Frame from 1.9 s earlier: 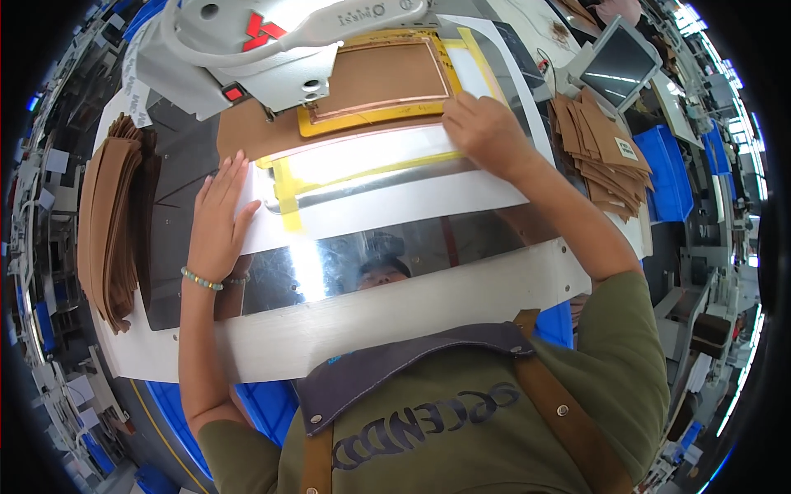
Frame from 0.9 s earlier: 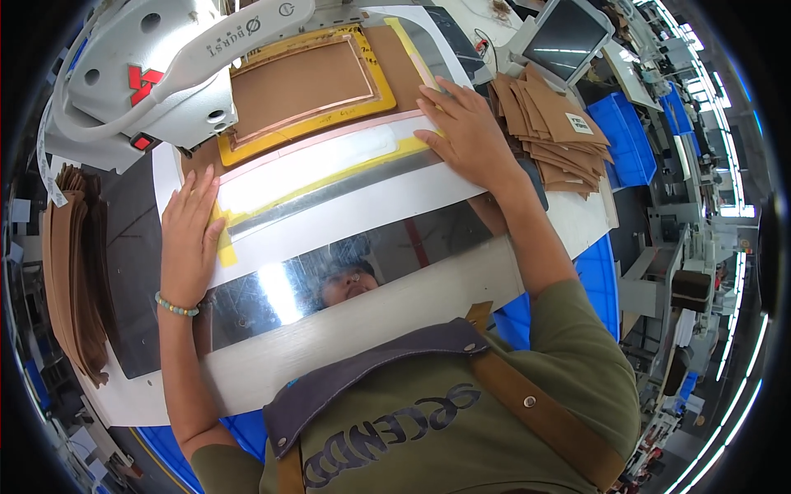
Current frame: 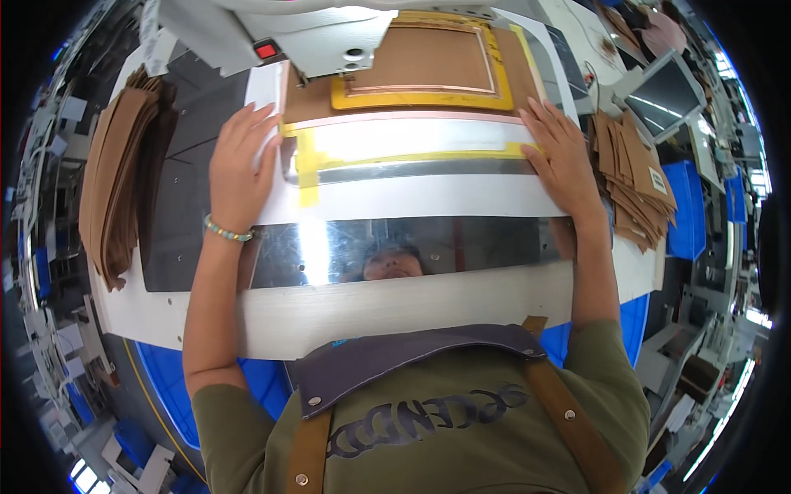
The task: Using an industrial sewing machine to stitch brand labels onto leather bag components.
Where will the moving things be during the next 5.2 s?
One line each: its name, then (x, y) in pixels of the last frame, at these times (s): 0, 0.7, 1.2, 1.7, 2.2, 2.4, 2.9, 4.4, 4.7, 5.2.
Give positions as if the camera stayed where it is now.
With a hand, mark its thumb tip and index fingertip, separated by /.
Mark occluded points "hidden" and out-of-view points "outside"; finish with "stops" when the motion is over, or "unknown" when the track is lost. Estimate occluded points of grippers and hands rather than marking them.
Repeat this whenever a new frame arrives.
large brown leather panel: (410, 68) (422, 63) (427, 69) (443, 70) (450, 69) stops
small brown labelled pocket piece: (645, 167) (645, 167) (645, 167) (645, 167) (632, 157) (611, 96) (410, 58) (390, 68) stops
left hand: (273, 140)/(278, 116) (288, 159)/(296, 114) (292, 157)/(296, 118) (288, 151)/(292, 113) (265, 155)/(268, 112) (269, 141)/(273, 101) (301, 104)/(308, 83) (330, 79)/(350, 61) (326, 72)/(348, 57) (325, 72)/(346, 62)
right hand: (525, 147)/(524, 113) (523, 144)/(534, 111) (522, 149)/(528, 117) (603, 129)/(608, 111) (650, 167)/(654, 170) (631, 104)/(626, 106) (411, 59)/(408, 57) (392, 63)/(388, 62) (398, 64)/(395, 64) (401, 66)/(394, 62)

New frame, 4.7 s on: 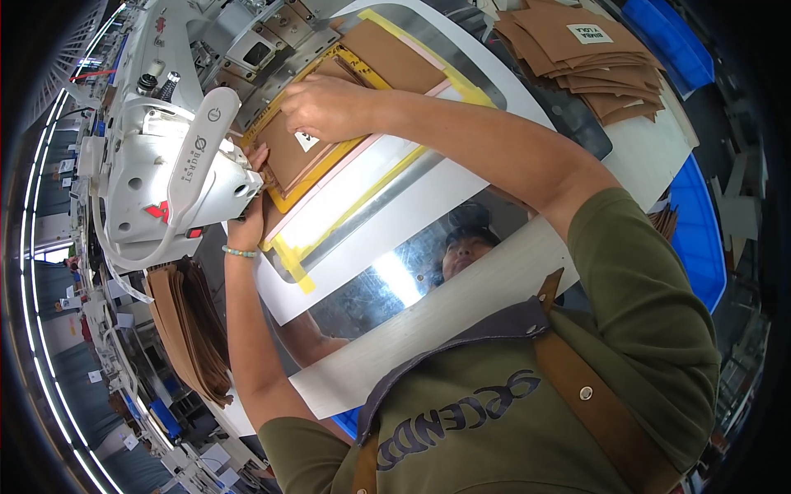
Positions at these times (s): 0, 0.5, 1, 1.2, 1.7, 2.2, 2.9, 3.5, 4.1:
small brown labelled pocket piece: (305, 133) (305, 135) (298, 140) (303, 135) (303, 136) (324, 115) (312, 120) (315, 111) (321, 115)
left hand: (262, 177)/(268, 154) (262, 178)/(269, 158) (239, 203)/(234, 188) (263, 174)/(266, 152) (266, 170)/(264, 149) (252, 188)/(251, 166) (262, 175)/(262, 154) (260, 168)/(250, 137) (265, 175)/(266, 152)
right hand: (302, 132)/(300, 133) (306, 131)/(299, 133) (301, 138)/(293, 140) (304, 129)/(295, 132) (305, 131)/(293, 134) (304, 166)/(290, 181) (313, 159)/(289, 179) (305, 161)/(284, 177) (304, 157)/(283, 163)

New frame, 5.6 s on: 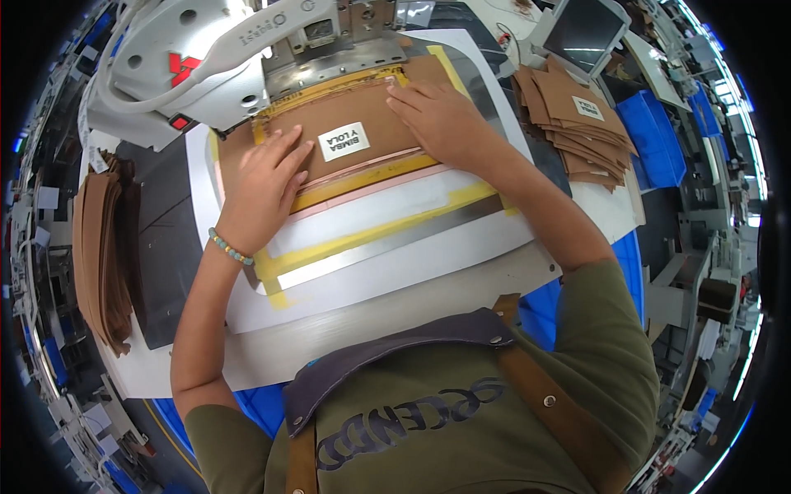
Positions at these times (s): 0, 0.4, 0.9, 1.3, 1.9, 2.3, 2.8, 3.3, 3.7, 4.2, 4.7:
small brown labelled pocket piece: (342, 138) (346, 142) (356, 137) (349, 138) (310, 146) (292, 154) (262, 162) (259, 158) (261, 159) (259, 155) (257, 142)
left hand: (296, 175)/(309, 146) (306, 172)/(313, 138) (310, 171)/(313, 137) (307, 168)/(305, 134) (323, 170)/(321, 135) (306, 170)/(306, 140) (285, 164)/(283, 137) (243, 202)/(252, 176) (271, 220)/(280, 182) (274, 213)/(284, 178) (272, 189)/(282, 157)
right hand: (412, 121)/(394, 102) (415, 123)/(394, 102) (414, 120)/(392, 98) (404, 120)/(382, 99) (357, 135)/(348, 117) (338, 135)/(317, 123) (333, 142)/(307, 133) (323, 169)/(291, 161) (326, 193)/(293, 189) (323, 193)/(291, 188) (326, 139)/(310, 134)

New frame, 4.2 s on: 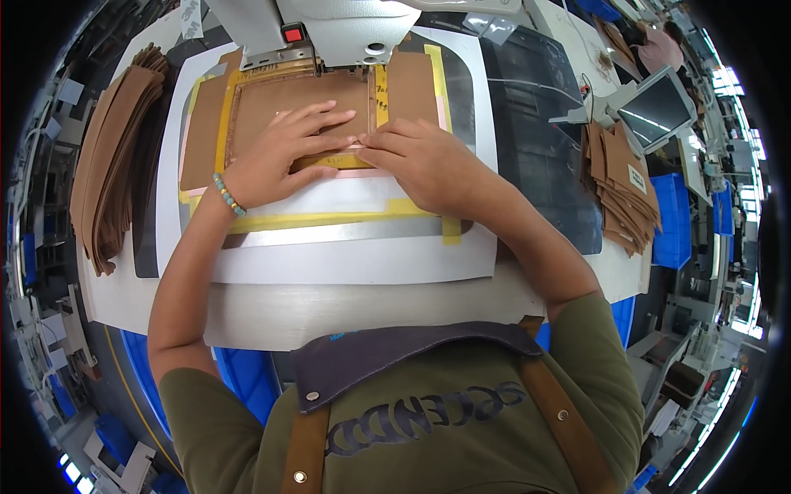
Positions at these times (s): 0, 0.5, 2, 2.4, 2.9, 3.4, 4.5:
large brown leather panel: (309, 114) (309, 114) (309, 114) (309, 114) (436, 68) (346, 64) (209, 365)
small brown labelled pocket piece: (302, 111) (303, 98) (348, 61) (348, 61) (348, 61) (305, 59) (220, 367)
left hand: (330, 173)/(353, 140) (335, 147)/(356, 119) (208, 115)/(206, 90) (248, 103)/(248, 78) (301, 93)/(289, 75) (232, 91)/(230, 86) (222, 412)/(205, 400)
right hand: (392, 169)/(362, 153) (414, 118)/(399, 107) (488, 142)/(471, 131) (473, 156)/(462, 150) (418, 170)/(403, 149) (420, 185)/(407, 171) (441, 160)/(423, 158)

